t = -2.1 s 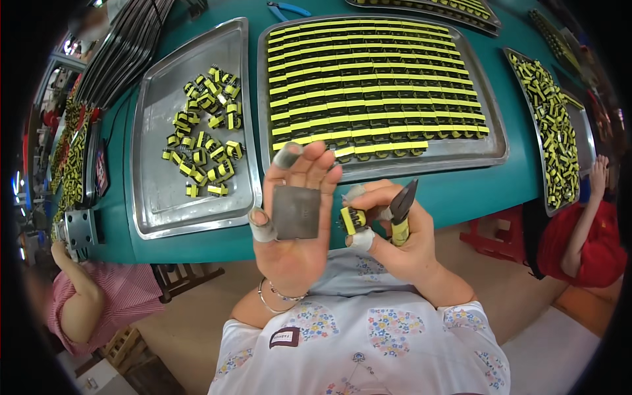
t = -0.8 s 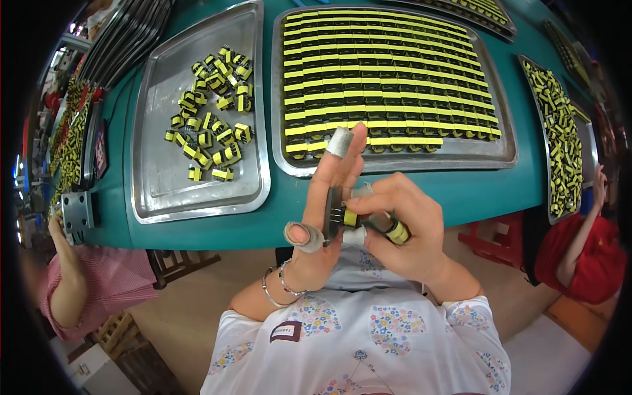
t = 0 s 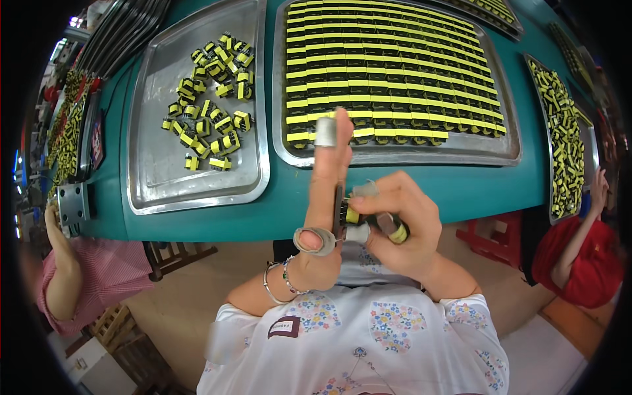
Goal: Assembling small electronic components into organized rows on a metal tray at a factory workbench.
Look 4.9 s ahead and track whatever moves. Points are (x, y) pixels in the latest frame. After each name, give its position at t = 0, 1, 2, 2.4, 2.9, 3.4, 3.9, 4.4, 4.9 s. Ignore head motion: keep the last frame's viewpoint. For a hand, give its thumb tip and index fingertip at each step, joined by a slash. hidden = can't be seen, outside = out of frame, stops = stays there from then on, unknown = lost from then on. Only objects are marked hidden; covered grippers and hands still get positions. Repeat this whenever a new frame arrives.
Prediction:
square dark metal plate: (339, 210) hidden (179, 188) (158, 200) (290, 205) (306, 213) (283, 207) (270, 201) (269, 196)
yellow-handled needle-nose pliers: (389, 225) (374, 269) (498, 165) (461, 144) (443, 198) (389, 204) (360, 197) (377, 212) (380, 208)
small yellow and black transformer: (351, 213) hidden (479, 148) (450, 137) (456, 141) stops
small yellow and black transformer: (192, 163) (192, 163) (192, 163) (167, 166) (333, 192) (345, 196) (328, 195) (317, 188) (316, 187)
left hand: (287, 249)/(328, 113) (334, 212)/(371, 172) (181, 186)/(172, 155) (166, 182)/(151, 160) (325, 206)/(332, 165) (345, 210)/(340, 171) (314, 194)/(300, 163) (295, 184)/(285, 155) (300, 185)/(286, 155)
right hand: (375, 224)/(360, 202) (361, 240)/(347, 226) (490, 170)/(491, 143) (468, 158)/(462, 131) (424, 203)/(433, 182) (400, 216)/(397, 196) (372, 211)/(390, 203) (378, 225)/(395, 212) (380, 225)/(395, 208)

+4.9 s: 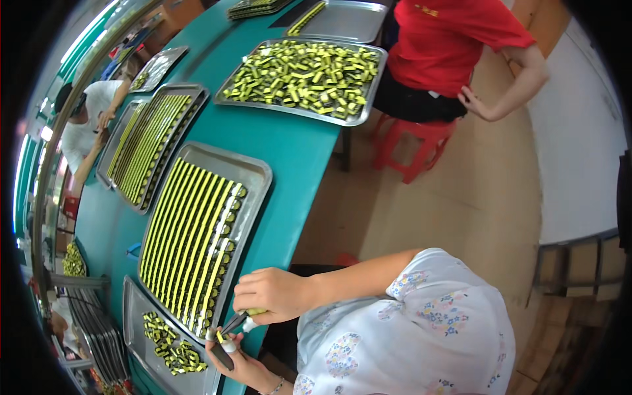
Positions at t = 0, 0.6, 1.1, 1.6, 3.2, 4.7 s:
square dark metal plate: (222, 356) (233, 349) hidden hidden hidden hidden
yellow-handled needle-nose pliers: (241, 318) (248, 317) (221, 304) (237, 293) (246, 317) (373, 242)
small yellow and black transformer: (221, 337) (235, 335) (239, 309) (237, 307) hidden (231, 325)
left hand: (224, 340)/(209, 334) (242, 340)/(216, 318) (219, 360)/(200, 348) outside/(227, 392) (296, 307)/(296, 302) (299, 297)/(298, 288)
right hand: (257, 320)/(247, 309) (260, 329)/(226, 323) (248, 336)/(229, 308) (248, 325)/(232, 299) (263, 325)/(241, 316) (366, 246)/(367, 236)

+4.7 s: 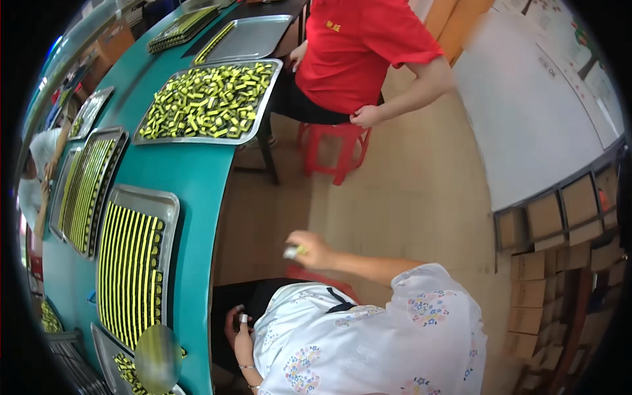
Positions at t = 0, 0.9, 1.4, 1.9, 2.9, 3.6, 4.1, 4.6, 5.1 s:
square dark metal plate: hidden (239, 319) (238, 319) (241, 320) hidden hidden hidden outside hidden
yellow-handled needle-nose pliers: (298, 249) (453, 45) (437, 37) (410, 112) (184, 215) (184, 210) (178, 213) (176, 314) (168, 314)
left hand: (244, 316)/(241, 307) (246, 312)/(243, 304) (245, 312)/(241, 304) (247, 313)/(244, 305) (253, 276)/(255, 271) (251, 272)/(253, 264) (258, 307)/(257, 297) (211, 380)/(201, 371) (198, 357)/(189, 353)
right hand: (292, 254)/(291, 244) (449, 42)/(441, 44) (432, 32)/(420, 36) (410, 108)/(396, 102) (171, 228)/(177, 227) (171, 224)/(177, 223) (172, 232)/(179, 235) (190, 344)/(184, 328) (181, 337)/(184, 318)

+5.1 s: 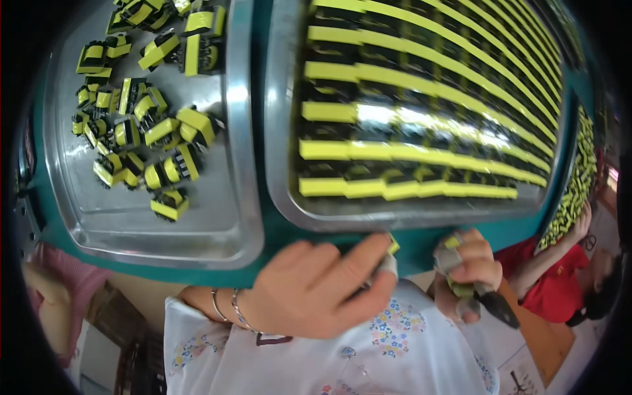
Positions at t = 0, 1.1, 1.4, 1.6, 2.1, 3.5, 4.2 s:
square dark metal plate: hidden (284, 306) (277, 308) (279, 313) (282, 300) hidden (296, 284)
yellow-handled needle-nose pliers: (487, 298) (442, 278) (419, 265) (412, 256) (407, 265) (370, 303) (397, 288)
small yellow and black transformer: (391, 245) (353, 303) (348, 303) (349, 308) (351, 296) (259, 236) (358, 292)
left hand: (362, 269)/(377, 268) (327, 311)/(339, 233) (324, 307)/(331, 233) (328, 313)/(328, 235) (343, 300)/(339, 227) (262, 226)/(260, 189) (339, 299)/(357, 246)
right hand: (459, 329)/(452, 269) (407, 288)/(429, 252) (399, 270)/(420, 248) (398, 265)/(416, 247) (400, 272)/(415, 262) (364, 327)/(365, 302) (370, 303)/(375, 283)

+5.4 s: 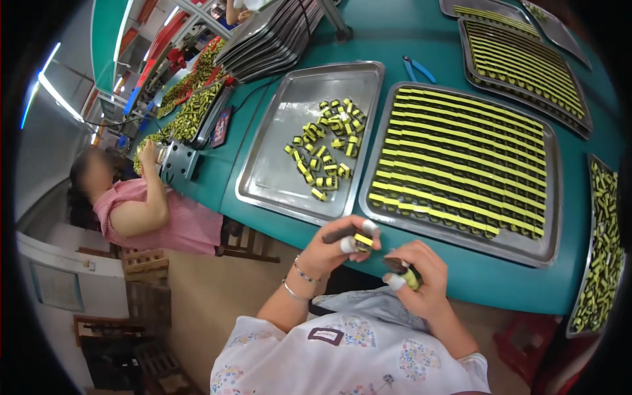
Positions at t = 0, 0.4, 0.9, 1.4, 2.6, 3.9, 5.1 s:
square dark metal plate: (339, 234) (338, 236) (345, 237) (341, 226) (341, 239) (338, 244) (343, 249)
yellow-handled needle-nose pliers: (403, 269) (394, 269) (411, 256) (401, 249) (408, 254) (385, 248) (383, 258)
small yellow and black transformer: (362, 243) (364, 237) (373, 239) (365, 228) (367, 235) (364, 249) (366, 258)
left hand: (354, 241)/(371, 229) (359, 243)/(370, 225) (362, 242)/(374, 222) (361, 238)/(368, 210) (374, 249)/(366, 222) (376, 267)/(354, 217) (376, 267)/(362, 222)
right hand: (387, 275)/(392, 258) (383, 279)/(387, 262) (396, 266)/(402, 253) (396, 262)/(404, 244) (408, 266)/(410, 248) (391, 261)/(386, 240) (397, 261)/(391, 248)

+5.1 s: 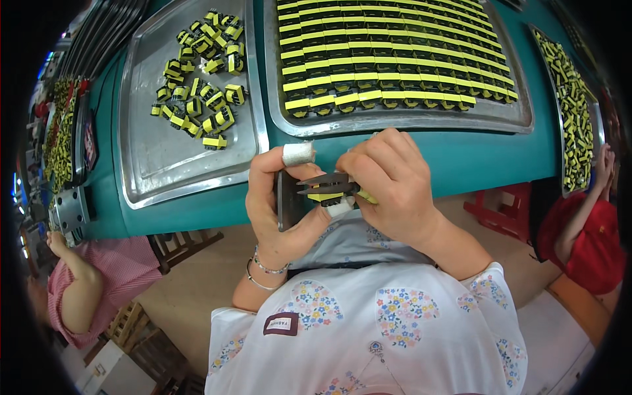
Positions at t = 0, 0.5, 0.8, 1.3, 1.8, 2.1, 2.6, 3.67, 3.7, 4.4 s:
square dark metal plate: (285, 201) (288, 201) (287, 198) (283, 192) (286, 196) (291, 189) (272, 188) hidden hidden (295, 170)
yellow-handled needle-nose pliers: (343, 185) (345, 187) (344, 180) (376, 172) (371, 171) (370, 170) (347, 172) (356, 159) (351, 161) (391, 171)
small yellow and black transformer: (325, 197) (327, 198) (326, 193) (313, 172) (318, 175) (320, 169) (292, 170) (328, 173) (323, 175) (340, 178)
left hand: (345, 203)/(293, 150) (341, 207)/(297, 152) (338, 203)/(300, 152) (330, 193)/(303, 150) (327, 194)/(311, 151) (327, 184)/(313, 147) (297, 179)/(288, 143) (293, 165)/(267, 114) (291, 168)/(273, 117) (206, 170)/(289, 89)
right hand: (361, 180)/(350, 167) (361, 183)/(351, 170) (361, 185)/(350, 169) (386, 180)/(375, 158) (389, 177)/(376, 159) (390, 172)/(382, 159) (366, 175)/(373, 169) (348, 197)/(327, 158) (344, 198)/(323, 159) (358, 199)/(346, 160)

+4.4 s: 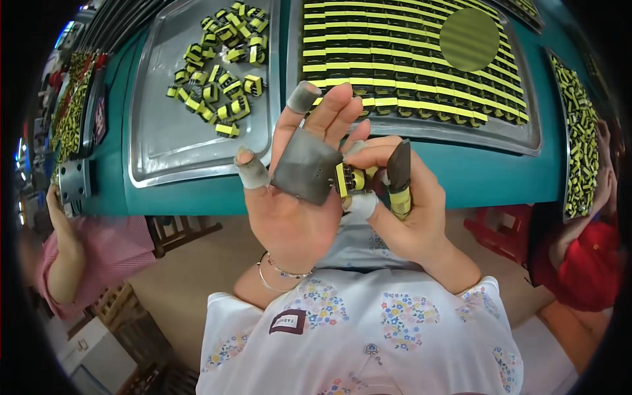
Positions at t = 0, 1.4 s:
square dark metal plate: (306, 166) (331, 205)
yellow-handled needle-nose pliers: (398, 178) (384, 195)
small yellow and black transformer: (348, 180) (345, 197)
left hand: (220, 156)/(309, 87) (289, 243)/(333, 104)
right hand: (363, 202)/(356, 163) (370, 210)/(355, 187)

